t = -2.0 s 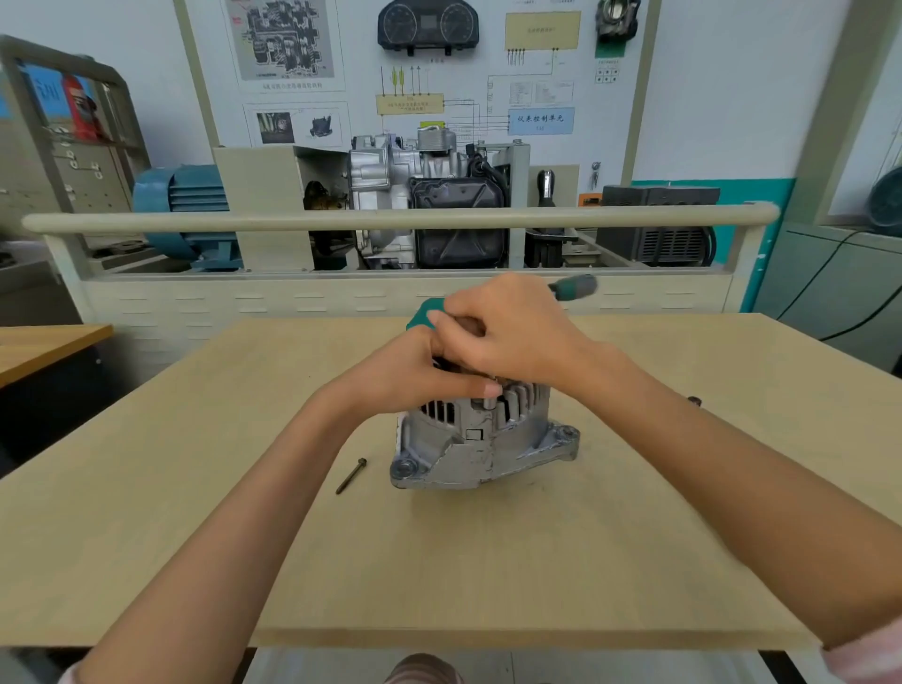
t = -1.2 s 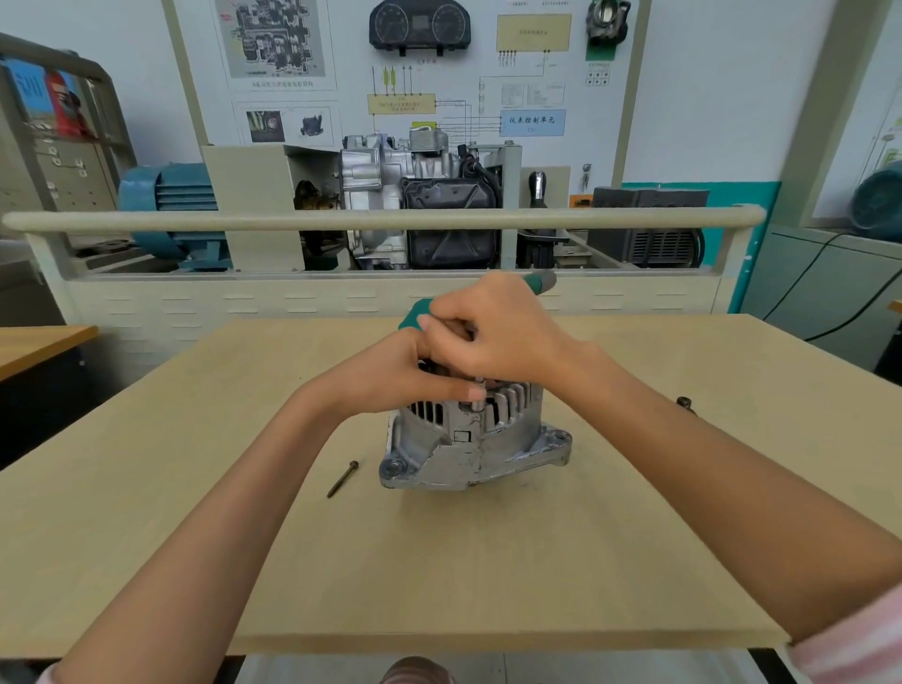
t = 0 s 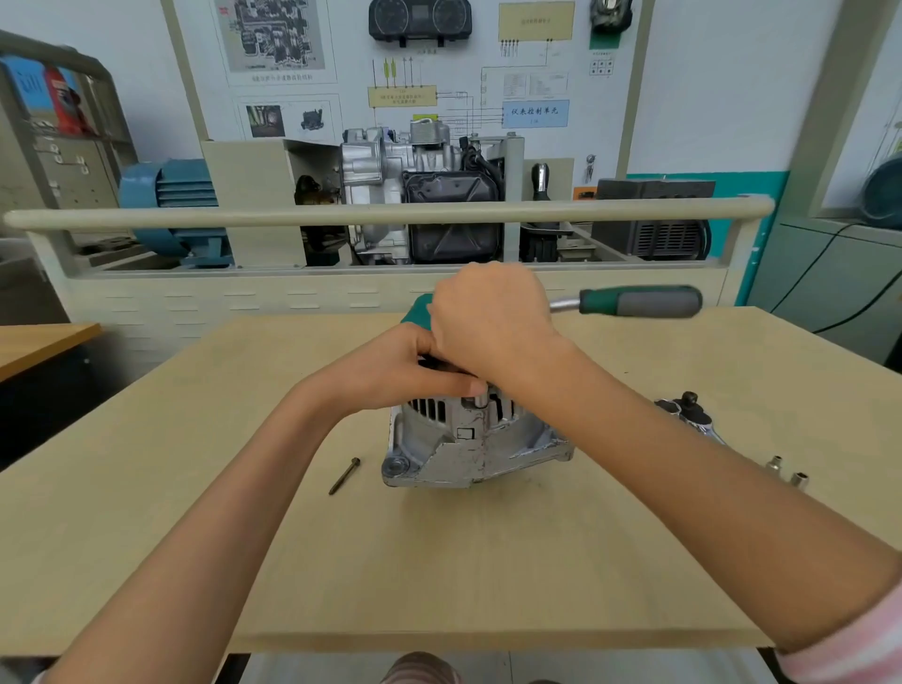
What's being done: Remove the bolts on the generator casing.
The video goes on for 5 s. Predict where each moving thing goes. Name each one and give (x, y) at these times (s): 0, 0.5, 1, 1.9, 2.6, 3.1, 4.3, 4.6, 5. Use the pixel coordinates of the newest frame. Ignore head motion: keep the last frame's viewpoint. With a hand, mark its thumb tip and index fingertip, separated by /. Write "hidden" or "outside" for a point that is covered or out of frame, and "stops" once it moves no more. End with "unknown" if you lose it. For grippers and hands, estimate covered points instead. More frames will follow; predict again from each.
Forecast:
ratchet wrench with green and gray handle: (578, 303) (577, 302) (536, 282) (524, 275) (557, 304) (488, 270) (542, 286) (467, 284) (541, 288)
left hand: (481, 387)/(489, 392) (479, 388)/(488, 383) (484, 383)/(490, 362) (481, 386)/(486, 383) (470, 384)/(465, 382) (480, 389)/(493, 392) (463, 376)/(466, 382) (488, 384)/(500, 388) (464, 383)/(478, 393)
right hand: (439, 297)/(463, 318) (427, 287)/(461, 318) (411, 301)/(454, 334) (415, 295)/(454, 332) (454, 310)/(458, 311) (464, 301)/(445, 335) (437, 305)/(446, 332) (479, 270)/(463, 328) (443, 313)/(450, 332)

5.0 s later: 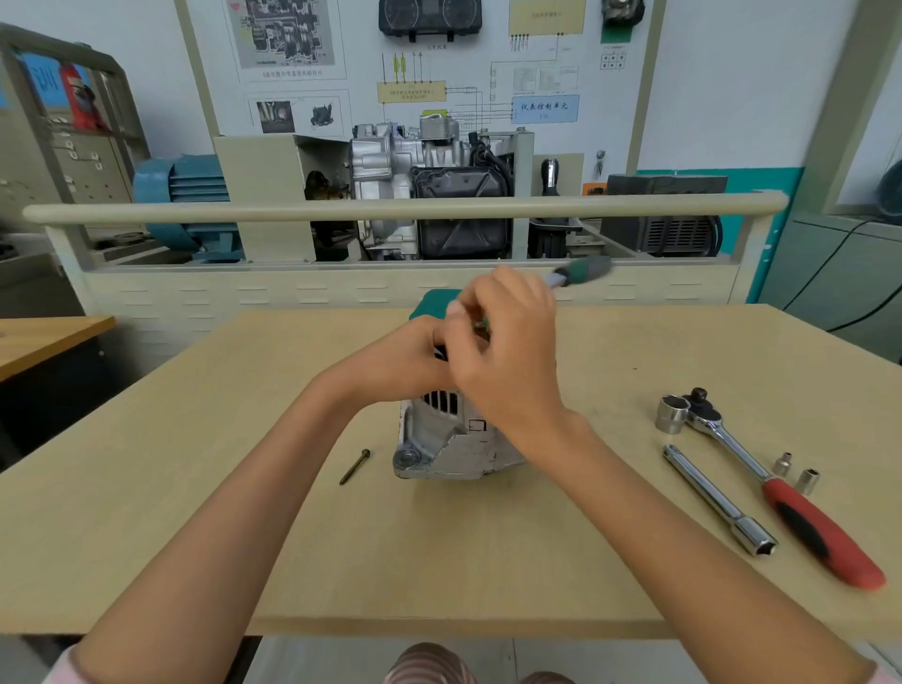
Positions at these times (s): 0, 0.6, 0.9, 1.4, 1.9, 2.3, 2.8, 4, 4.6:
ratchet wrench with green and gray handle: (552, 281) (583, 295) (455, 280) (499, 262) (592, 299) (541, 266) (585, 289) (533, 274) (519, 264)
left hand: (474, 376)/(488, 385) (460, 365)/(476, 385) (503, 374)/(512, 376) (491, 380)/(498, 389) (460, 368)/(471, 377) (503, 377)/(502, 372) (488, 382)/(494, 369) (494, 375)/(499, 376) (497, 374)/(500, 378)
right hand: (455, 304)/(461, 324) (456, 309)/(469, 321) (503, 248)/(506, 314) (474, 283)/(468, 338) (464, 306)/(473, 308) (442, 280)/(468, 317) (458, 282)/(473, 310) (451, 284)/(473, 317) (461, 286)/(479, 325)

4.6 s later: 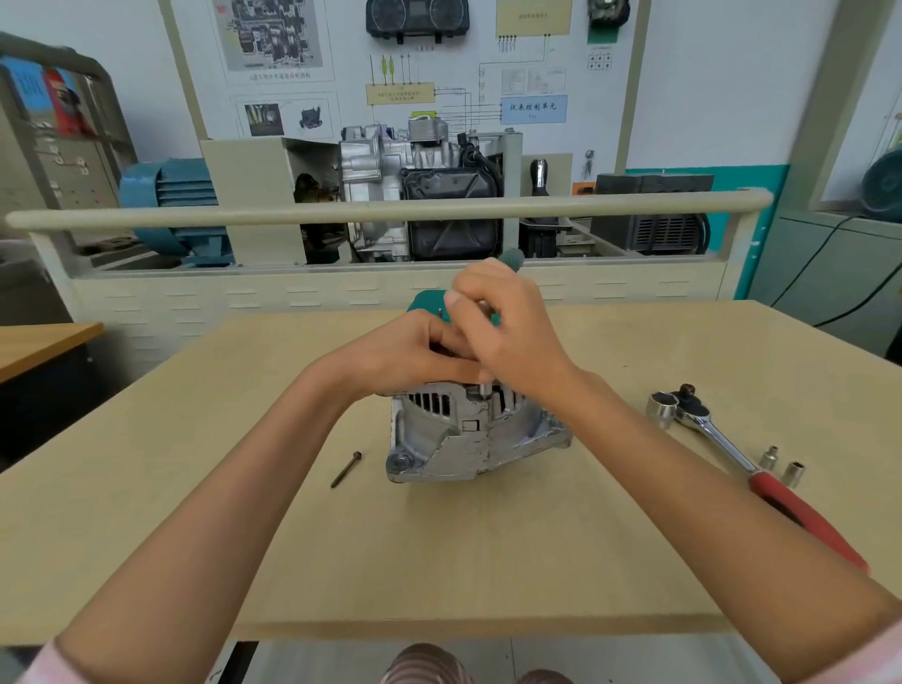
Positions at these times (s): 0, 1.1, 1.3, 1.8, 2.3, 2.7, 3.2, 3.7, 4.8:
ratchet wrench with green and gray handle: (503, 265) (551, 278) (516, 270) (556, 280) (590, 306) (544, 283) (567, 284) (558, 278) (514, 266)
left hand: (485, 374)/(488, 379) (481, 370)/(494, 360) (485, 375)/(488, 376) (482, 372)/(490, 367) (480, 367)/(484, 363) (489, 372)/(497, 369) (493, 370)/(498, 351) (473, 370)/(480, 369) (472, 371)/(485, 370)
right hand: (446, 287)/(465, 326) (422, 285)/(458, 317) (441, 284)/(466, 323) (419, 289)/(464, 328) (430, 277)/(475, 302) (449, 275)/(477, 324) (426, 270)/(469, 321) (441, 284)/(460, 312) (433, 283)/(470, 317)

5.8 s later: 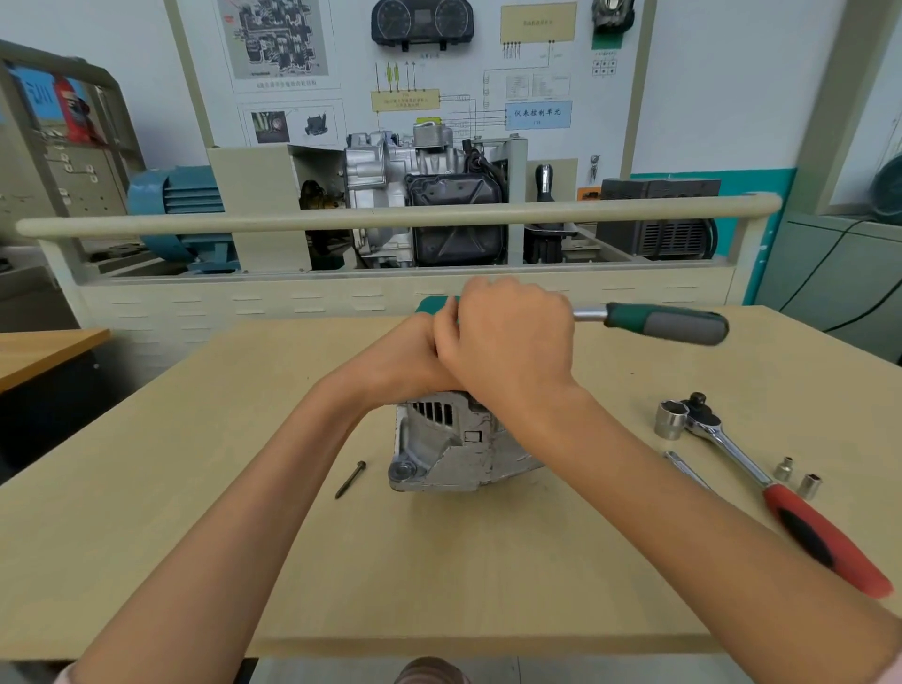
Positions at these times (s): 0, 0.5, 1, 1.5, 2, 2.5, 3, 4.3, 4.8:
ratchet wrench with green and gray handle: (600, 315) (603, 318) (516, 274) (573, 292) (597, 311) (607, 333) (521, 273) (599, 306) (537, 278)
left hand: (479, 382)/(487, 371) (474, 380)/(484, 383) (487, 381)/(503, 378) (497, 379)/(506, 355) (479, 378)/(492, 374) (472, 381)/(471, 383) (483, 384)/(500, 374) (471, 373)/(474, 377) (486, 383)/(496, 375)
right hand: (451, 285)/(478, 306) (455, 296)/(484, 309) (447, 288)/(476, 334) (451, 284)/(477, 326) (441, 288)/(472, 309) (451, 301)/(484, 310) (445, 291)/(477, 335) (435, 301)/(475, 317) (441, 293)/(470, 341)

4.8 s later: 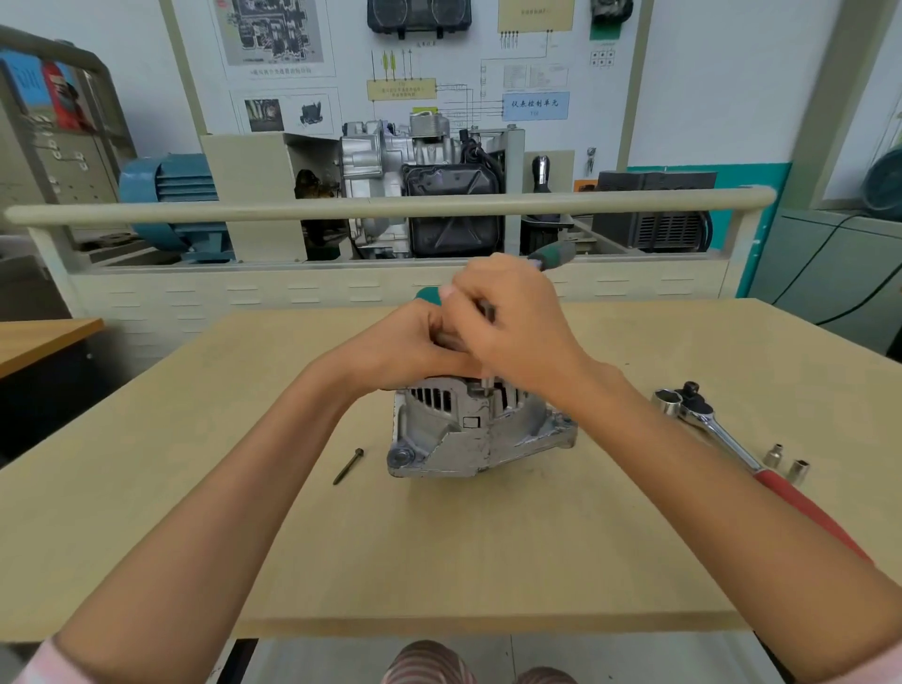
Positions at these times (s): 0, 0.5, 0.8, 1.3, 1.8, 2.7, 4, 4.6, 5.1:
ratchet wrench with green and gray handle: (536, 264) (535, 263) (602, 323) (580, 277) (551, 269) (604, 317) (606, 315) (604, 312) (573, 269)
left hand: (484, 370)/(494, 362) (491, 371)/(502, 364) (477, 374)/(467, 383) (487, 368)/(478, 376) (494, 369)/(508, 359) (485, 370)/(486, 369) (487, 373)/(487, 371) (477, 370)/(469, 373) (486, 369)/(478, 367)
right hand: (440, 278)/(468, 327) (440, 281)/(462, 320) (481, 283)/(478, 277) (458, 281)/(465, 293) (453, 270)/(468, 309) (484, 285)/(482, 282) (480, 283)/(479, 287) (474, 286)/(477, 281) (460, 296)/(467, 315)

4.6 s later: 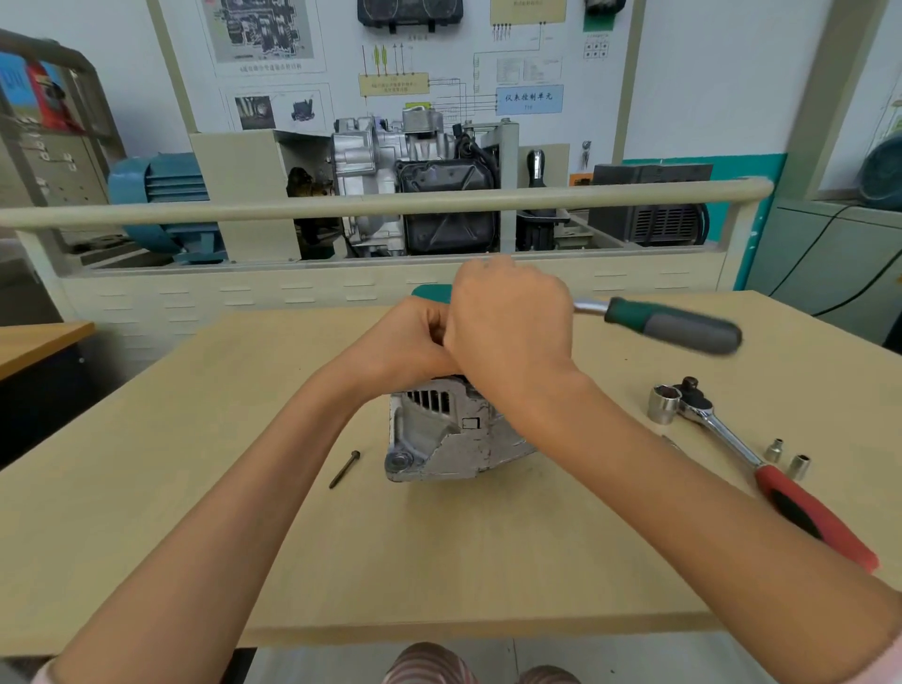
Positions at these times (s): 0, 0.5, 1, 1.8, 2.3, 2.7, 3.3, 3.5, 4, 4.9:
ratchet wrench with green and gray handle: (602, 309) (569, 265) (531, 261) (602, 311) (542, 262) (530, 259) (534, 256) (581, 277) (531, 262) (580, 277)
left hand: (473, 370)/(464, 374) (482, 368)/(474, 367) (488, 366)/(502, 356) (479, 369)/(478, 366) (473, 364)/(458, 368) (487, 368)/(497, 360) (487, 369)/(496, 363) (481, 367)/(467, 370) (484, 370)/(487, 372) (472, 370)/(471, 377)
right hand: (468, 284)/(471, 279) (454, 295)/(462, 314) (443, 271)/(466, 305) (471, 282)/(469, 291) (427, 282)/(440, 308) (431, 271)/(462, 308) (433, 273)/(465, 308) (451, 280)/(459, 294) (431, 274)/(451, 307) (447, 279)/(453, 285)

